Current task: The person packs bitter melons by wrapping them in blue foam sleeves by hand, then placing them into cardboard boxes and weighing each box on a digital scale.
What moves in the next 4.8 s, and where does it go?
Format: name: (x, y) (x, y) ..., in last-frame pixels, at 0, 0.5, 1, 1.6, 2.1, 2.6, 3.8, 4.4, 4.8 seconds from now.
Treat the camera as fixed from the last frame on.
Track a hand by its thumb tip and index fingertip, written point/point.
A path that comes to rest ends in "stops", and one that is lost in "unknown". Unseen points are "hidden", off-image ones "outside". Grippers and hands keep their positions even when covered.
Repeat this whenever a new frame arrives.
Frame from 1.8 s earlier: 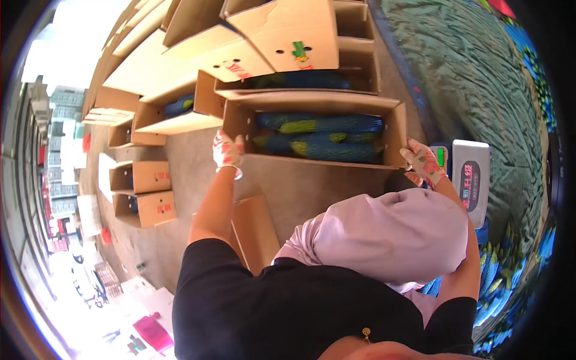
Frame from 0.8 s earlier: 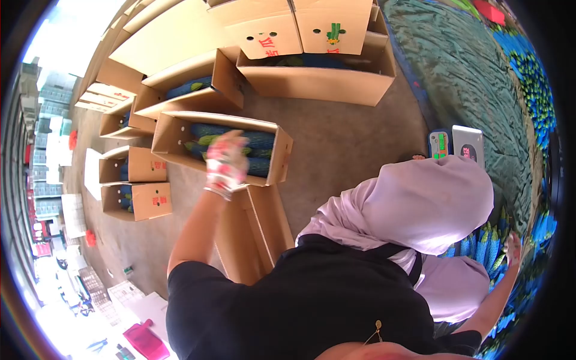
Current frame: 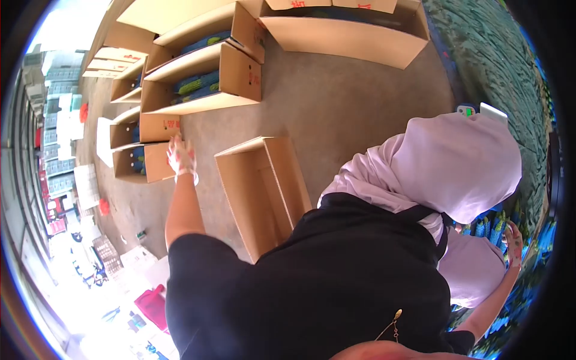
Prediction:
open cardboard box: (263, 193) (263, 185) hidden (505, 158) (504, 148) stops
bitter melon in blue foam sleeve: hidden hidden hidden (475, 292) (471, 294) (521, 274) (493, 144) stops
bitter melon in blue foam sleeve: hidden hidden hidden hidden hidden hidden hidden (545, 193) (511, 172)
left hand: (193, 139)/(181, 133) (233, 159)/(230, 158) unknown
right hand: (507, 232)/(508, 222) (507, 221)/(507, 210) (506, 253)/(510, 243) (463, 285)/(463, 290) (468, 287)/(465, 296) (500, 283)/(504, 285) unknown

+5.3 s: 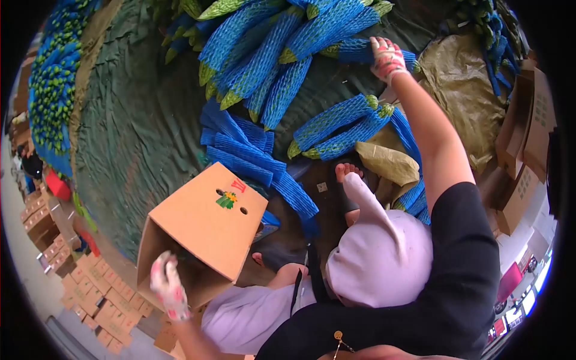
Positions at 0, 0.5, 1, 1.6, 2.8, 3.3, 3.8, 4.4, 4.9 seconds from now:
bitter melon in blue foam sleeve: (367, 52) (387, 79) (277, 162) (128, 351) (186, 235) stops
bitter melon in blue foam sleeve: hidden hidden (350, 60) (458, 86) (185, 256) stops
bitter melon in blue foam sleeve: hidden hidden hidden (358, 52) (358, 52) (358, 52) (368, 65) (180, 141) (183, 280)
left hand: (169, 263)/(167, 254) (320, 227)/(322, 212) (283, 171)/(283, 143) (143, 335)/(111, 317) (154, 275)/(157, 272) (238, 326)/(230, 302) (328, 150)/(326, 130) (278, 303)/(251, 215) (170, 308)/(156, 294)
right hand: (375, 65)/(373, 36) (391, 84)/(395, 73) (357, 65)/(375, 68) (473, 135)/(446, 110) (173, 157)/(170, 126) (340, 55)/(362, 52) (365, 62)/(363, 65) (359, 22)/(367, 34) (389, 51)/(381, 48)

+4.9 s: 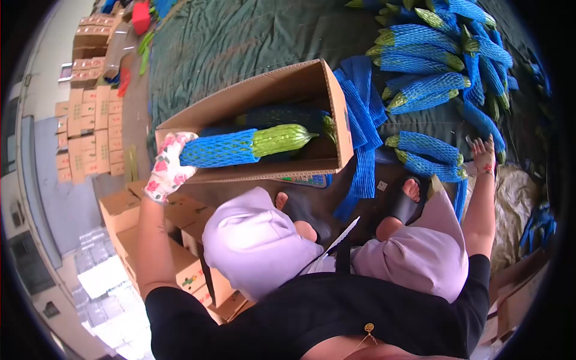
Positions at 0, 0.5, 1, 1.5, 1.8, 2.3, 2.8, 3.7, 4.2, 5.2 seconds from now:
open cardboard box: (256, 124) (256, 124) (256, 124) (256, 124) (256, 124) (256, 124) (256, 124) (227, 183) (237, 280) hidden
bitter melon in blue foam sleeve: (241, 147) (255, 156) (255, 156) (255, 156) hidden hidden hidden hidden hidden hidden
bitter melon in blue foam sleeve: (483, 126) (483, 126) (482, 129) (506, 63) (148, 206) (251, 129) (260, 156) (252, 179) (243, 269) hidden
left hand: (189, 164)/(193, 139) (209, 157)/(214, 138) (202, 130)/(204, 117) (167, 145)/(163, 121) (211, 191)/(167, 125) (213, 149)/(203, 120) (195, 130)/(186, 114) (184, 223)/(188, 228) (252, 314)/(256, 313) (264, 250)/(263, 246)
right hand: (490, 141)/(485, 135) (480, 127)/(489, 116) (480, 135)/(484, 119) unknown

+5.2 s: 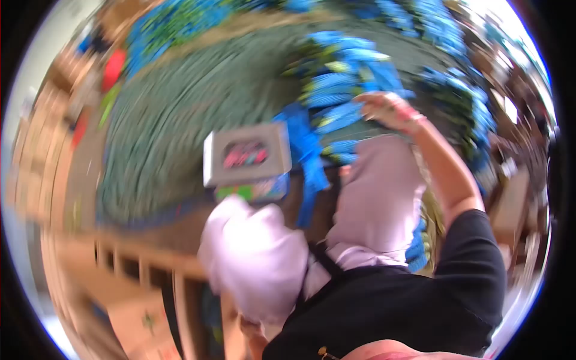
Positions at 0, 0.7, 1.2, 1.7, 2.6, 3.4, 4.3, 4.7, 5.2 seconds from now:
empty blue foam sleeve: hidden (402, 184) (402, 184) (402, 184) (402, 184) (402, 184) (409, 166) (410, 139) hidden
yellow woven sack: hidden (428, 205) (428, 205) (428, 205) (428, 205) (406, 212) (382, 191) stops
left hand: (232, 287)/(230, 285) (328, 171)/(326, 168) (335, 170)/(333, 168) (324, 171)/(322, 169) (318, 178)/(315, 175) (256, 216)/(252, 213) (208, 225)/(204, 225) (159, 208)/(156, 209) (225, 157)/(223, 152)
right hand: (367, 114)/(356, 104) (372, 240)/(371, 241) (374, 248)/(371, 249) (380, 229)/(380, 228) (393, 268)/(386, 279) (402, 240)/(397, 251) (419, 170)/(428, 161) (421, 157)/(419, 151) (364, 172)/(363, 168)

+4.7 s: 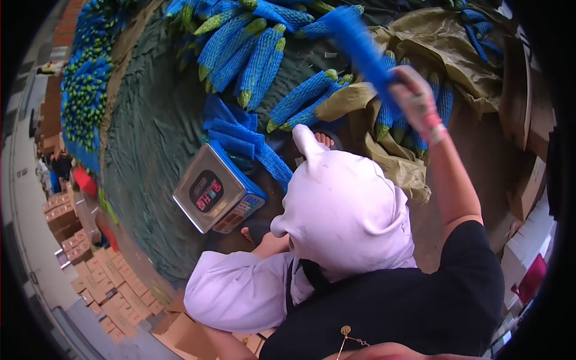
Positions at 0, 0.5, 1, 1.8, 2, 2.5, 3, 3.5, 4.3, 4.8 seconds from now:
empty blue foam sleeve: hidden hidden (367, 29) (360, 14) stops
yellow woven sack: (373, 112) (373, 112) (373, 112) (373, 112) (373, 112) (373, 112) (373, 112) (364, 81) (358, 72) (358, 72)
pair of bitter melons in blue foam sleeves: (308, 101) (308, 101) (308, 101) (302, 97) (290, 88) (270, 64) (243, 44) stops
left hand: (186, 288)/(186, 285) (178, 254)/(176, 244) (180, 251)/(179, 240) (184, 233)/(182, 218) (187, 244)/(183, 228) (190, 254)/(184, 237) (190, 243)/(185, 228) (187, 234)/(183, 214) (229, 229)/(223, 194) (218, 119)/(222, 103)
right hand: (391, 87)/(384, 78) (331, 117)/(328, 110) (359, 40)/(354, 27) (293, 120)/(285, 111) (286, 110)/(275, 96) (273, 98)/(257, 75) (233, 70)/(231, 66) (331, 118)/(322, 98) (384, 174)/(383, 168) (269, 20)/(269, 16)

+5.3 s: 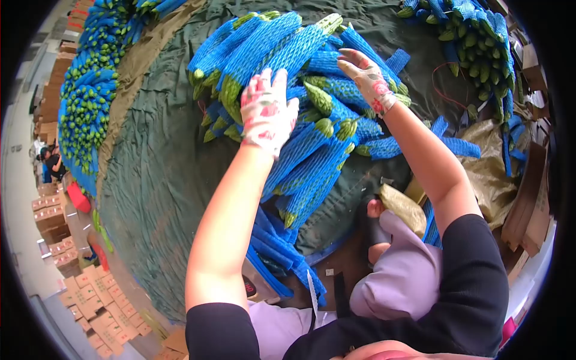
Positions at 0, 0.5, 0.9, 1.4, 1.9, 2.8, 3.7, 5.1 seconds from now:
bitter melon half covered by blue foam sleeve: (288, 81) (306, 58) (287, 147) (286, 145) (302, 127) stops
bitter melon in blue foam sleeve: (326, 63) (341, 66) (308, 88) (274, 119) (278, 113) (279, 109) (268, 195) (251, 193)
bitter melon in blue foam sleeve: (369, 54) (369, 54) (369, 54) (369, 54) (363, 42) (348, 203) stops
bitter melon in blue foam sleeve: (347, 92) (347, 92) (347, 92) (347, 92) (347, 92) (348, 91) (329, 208) (337, 188)
left hand: (292, 99)/(279, 71) (275, 114)/(263, 82) (270, 193)/(255, 164) (274, 199)/(260, 176) (268, 165)/(251, 143) (266, 147)/(245, 126) (238, 240)/(261, 222) (236, 249)/(256, 230)
right hand: (339, 61)/(338, 52) (359, 78)/(350, 56) (354, 92)/(335, 66) (303, 94)/(288, 71) (371, 63)/(374, 44) (374, 106)/(370, 83) (348, 198)/(341, 191) (347, 95)/(366, 63)

